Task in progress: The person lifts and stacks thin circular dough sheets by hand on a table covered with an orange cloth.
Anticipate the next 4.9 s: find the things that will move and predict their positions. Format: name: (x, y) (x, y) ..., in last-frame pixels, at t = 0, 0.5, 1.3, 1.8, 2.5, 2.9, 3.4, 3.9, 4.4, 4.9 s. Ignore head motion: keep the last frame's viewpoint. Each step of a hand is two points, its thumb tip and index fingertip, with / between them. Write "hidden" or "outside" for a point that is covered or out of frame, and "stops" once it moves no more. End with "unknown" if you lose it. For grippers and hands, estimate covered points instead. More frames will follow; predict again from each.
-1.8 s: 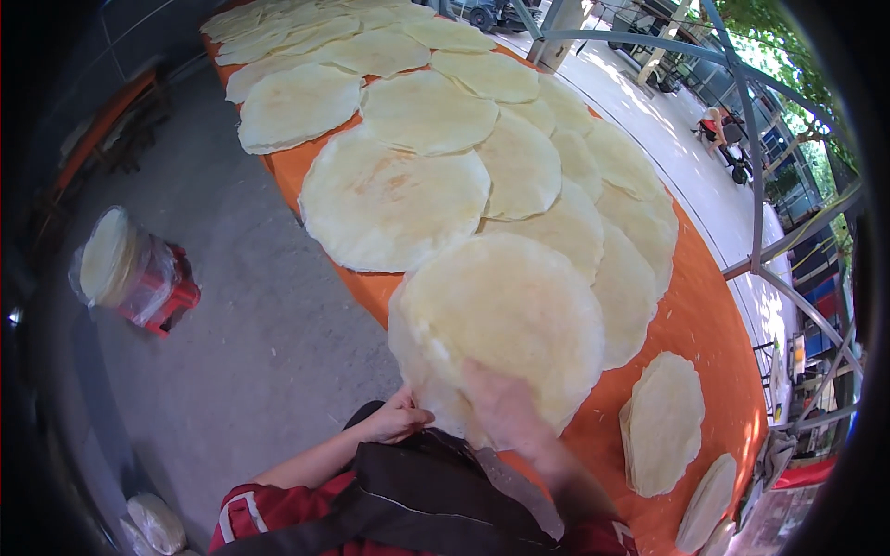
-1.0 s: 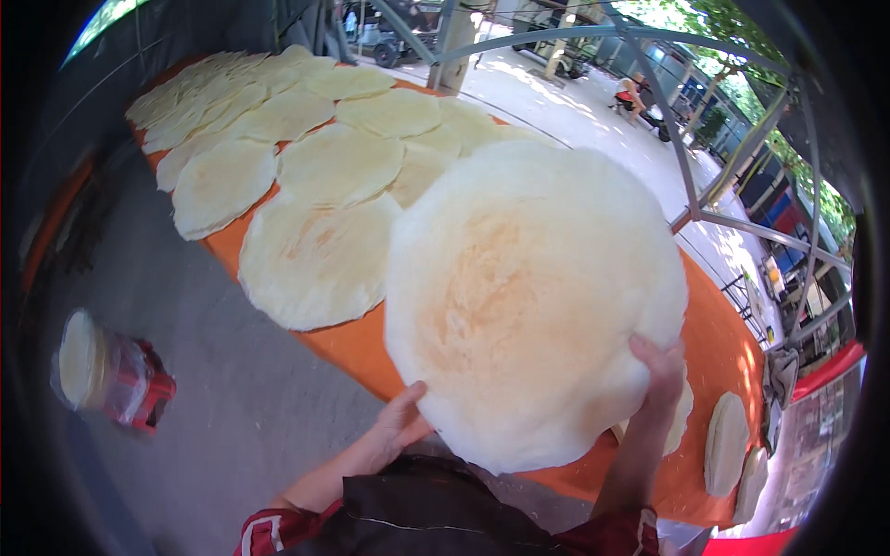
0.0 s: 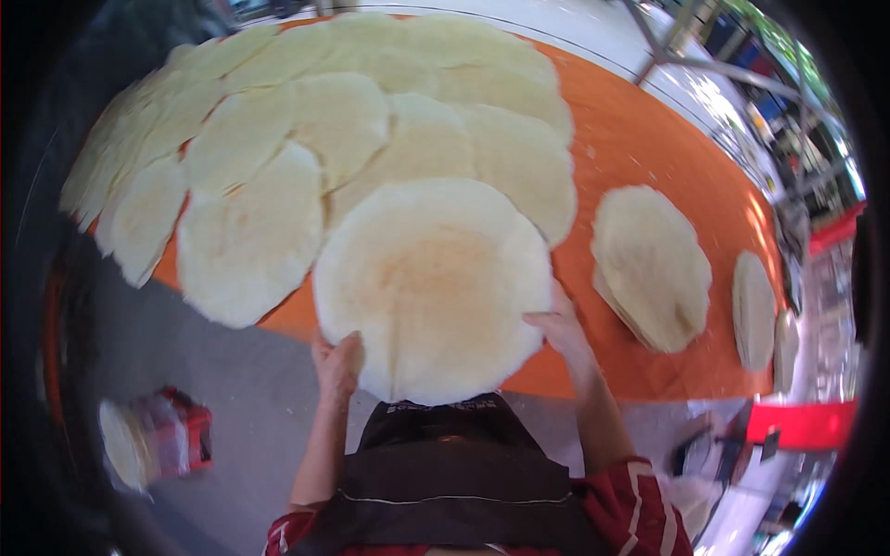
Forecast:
bunch of thin round dough sheets: (434, 289) (466, 277) (755, 244) (658, 258) (663, 261) (659, 265) (713, 239) (661, 280) stops
stack of round dough sheets: (651, 267) (651, 267) (651, 267) (651, 267) (660, 268) (657, 269) (703, 241) (659, 277) (662, 276) (655, 279)
left hand: (355, 336)/(341, 316) (341, 308)/(315, 273) (658, 254)/(646, 245) (581, 244)/(578, 247) (597, 227)/(603, 246) (615, 253)/(607, 250) (638, 226)/(640, 237) (625, 269)/(604, 261) (619, 285)/(604, 261) (615, 275)/(600, 255)
right hand: (527, 319)/(533, 277) (549, 284)/(554, 249) (803, 229)/(802, 203) (632, 294)/(630, 274) (640, 321)/(641, 303) (621, 338)/(630, 312) (737, 290)/(735, 266) (698, 321)/(691, 314) (715, 294)/(699, 291) (700, 301)/(694, 294)

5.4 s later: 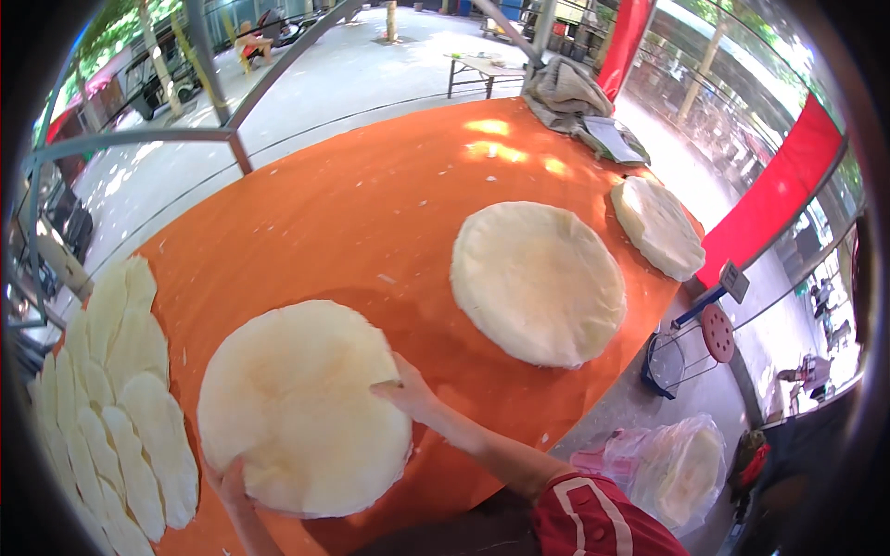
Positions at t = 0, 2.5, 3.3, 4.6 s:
pale round dough sheet: (159, 445) (158, 454) (169, 489) (175, 491)
right hand: (372, 388)/(373, 358) (208, 479)/(187, 479) (228, 549)/(196, 515) (210, 530)/(214, 520)

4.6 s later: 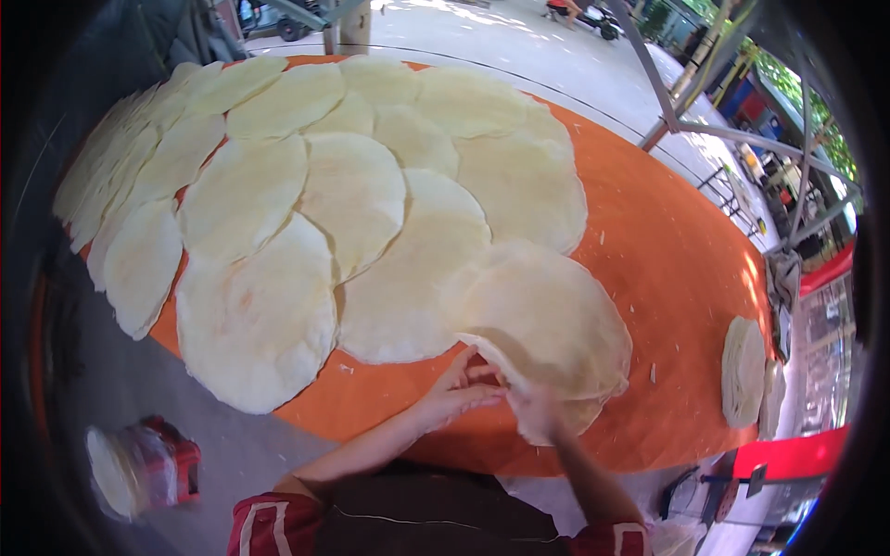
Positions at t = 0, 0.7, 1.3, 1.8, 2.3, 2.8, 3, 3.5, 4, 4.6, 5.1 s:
pale round dough sheet: (540, 334) (611, 297) (251, 175) (232, 183) (238, 182) (232, 44) (206, 194) (213, 284) (233, 294) (239, 297) (264, 172)
round dough sheet with browned spots: (256, 314) (268, 316) (248, 304) (247, 310) (247, 310) (260, 301) (235, 319) (250, 324) (230, 323) (231, 313) (259, 312)
thin round dough sheet: (243, 196) (243, 196) (241, 185) (234, 191) (237, 203) (237, 48) hidden hidden hidden hidden hidden
left hand: (484, 387)/(484, 353) (223, 375)/(205, 375) (221, 256)/(224, 252) (215, 242)/(217, 236) (234, 267)/(244, 265) (254, 373)/(259, 381) (242, 373)/(247, 369) (246, 398)/(242, 388) (232, 387)/(222, 378) (242, 386)/(237, 364) (261, 380)/(259, 368)
right hand: (510, 390)/(508, 379) (613, 274)/(616, 270) (248, 210)/(250, 211) (225, 236)/(230, 227) (245, 191)/(256, 195) outside (227, 259)/(224, 251) (242, 337)/(228, 331) (240, 387)/(235, 350) (246, 381)/(239, 347) (282, 115)/(295, 99)

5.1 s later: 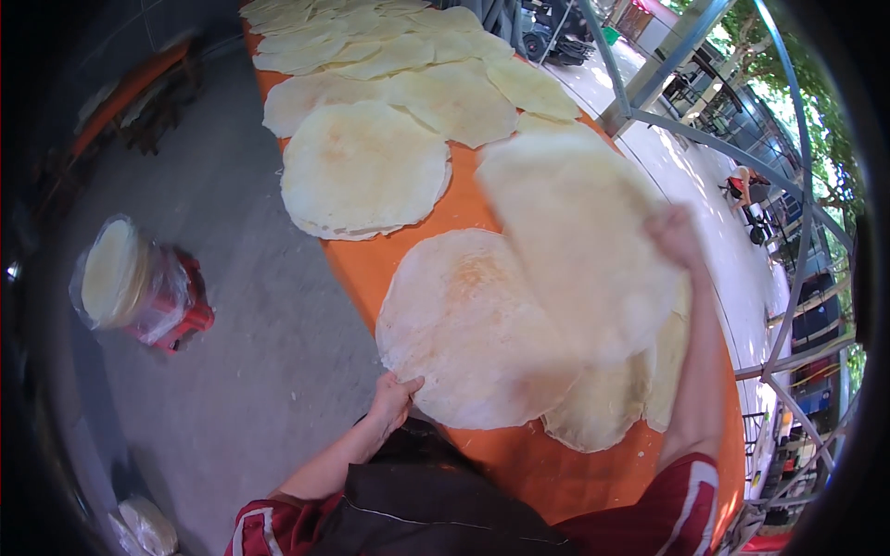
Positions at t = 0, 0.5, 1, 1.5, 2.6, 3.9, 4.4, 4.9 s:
pale round dough sheet: (584, 239) (518, 289) (662, 168) (574, 271) (602, 252) hidden hidden hidden
round dough sheet with browned spots: (476, 328) (518, 297) (661, 185) hidden hidden hidden hidden hidden
round dough sheet with golden center: (598, 276) (598, 276) (598, 276) (565, 282) (556, 294) (648, 495) (627, 498) (625, 506)
left hand: (423, 378)/(419, 363) (430, 386)/(432, 341) (488, 325)/(489, 318) (507, 312)/(508, 297) (507, 266)/(505, 274) (643, 456)/(643, 438) (610, 472)/(616, 453) (622, 487)/(614, 473)
right hand: (644, 229)/(651, 221) (459, 381)/(461, 359) (731, 212)/(716, 182) (530, 305)/(534, 303) (578, 290)/(573, 286) (656, 545)/(652, 541) (613, 542)/(624, 539) (628, 545)/(633, 539)

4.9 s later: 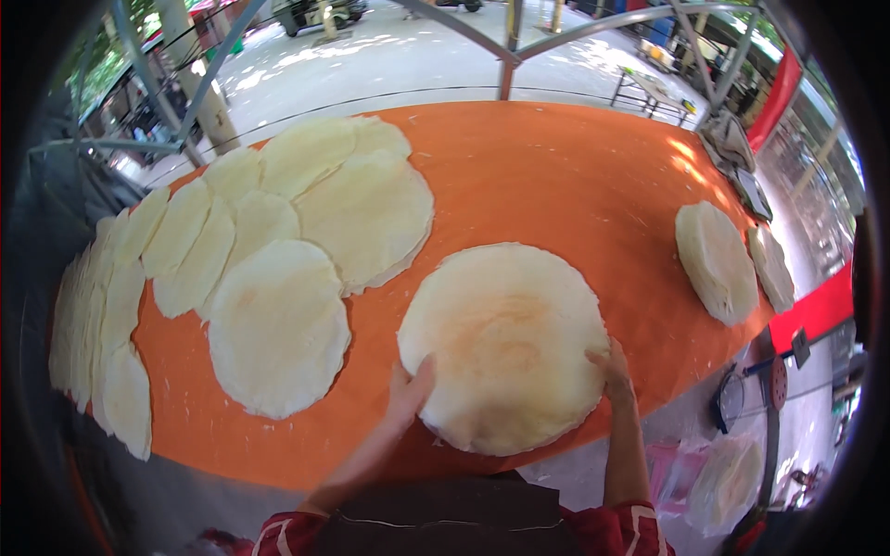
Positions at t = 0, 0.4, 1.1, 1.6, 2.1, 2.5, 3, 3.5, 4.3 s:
round dough sheet with golden center: (503, 347) (507, 345) (524, 342) (528, 334) (539, 341) (537, 341) (528, 328) (535, 332) (536, 323)
left hand: (432, 360)/(427, 350) (436, 358)/(427, 344) (463, 366)/(457, 341) (467, 337)/(445, 318) (460, 344)/(460, 319) (470, 331)/(445, 301) (446, 355)/(464, 324) (450, 362)/(484, 335) (454, 346)/(471, 313)
right hand: (589, 354)/(596, 336) (598, 379)/(610, 340) (605, 374)/(608, 346) (606, 341)/(613, 324) (645, 349)/(636, 335) (629, 348)/(633, 333) (540, 376)/(582, 322) (469, 390)/(501, 350) (478, 367)/(490, 333)

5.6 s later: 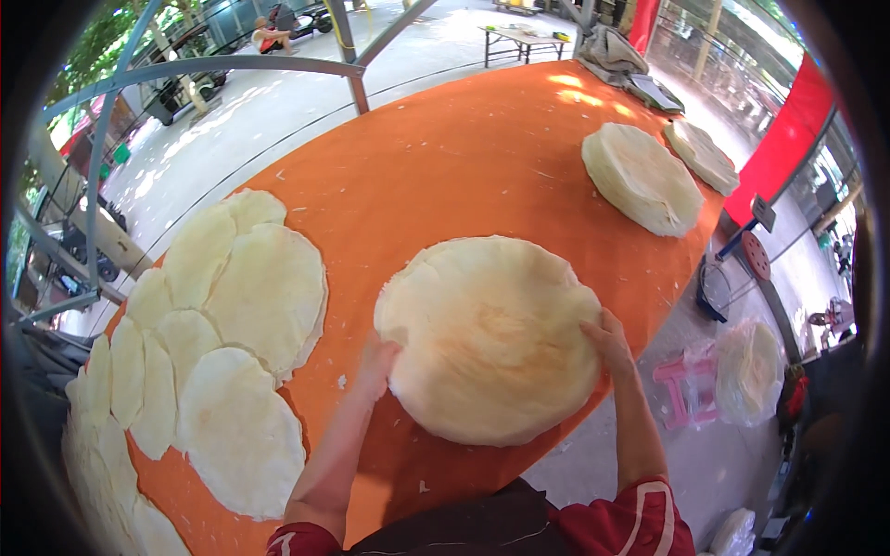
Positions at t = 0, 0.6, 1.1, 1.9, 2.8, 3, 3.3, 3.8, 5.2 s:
round dough sheet with golden center: (489, 339) (485, 346) (486, 348) (485, 343) (456, 345) (460, 344) (459, 342) (464, 343) (482, 333)
left hand: (403, 350)/(400, 329) (402, 376)/(375, 340) (412, 379)/(376, 347) (406, 367)/(392, 348) (383, 383)/(369, 359) (389, 377)/(370, 352) (389, 371)/(369, 355) (420, 372)/(399, 343) (386, 370)/(382, 348)
right hand: (583, 324)/(582, 311) (593, 292)/(593, 281) (592, 312)/(596, 308) (569, 308)/(579, 301) (556, 309)/(551, 275) (552, 307)/(549, 274) (542, 301)/(550, 270) (532, 330)/(543, 294) (542, 286)/(545, 283)

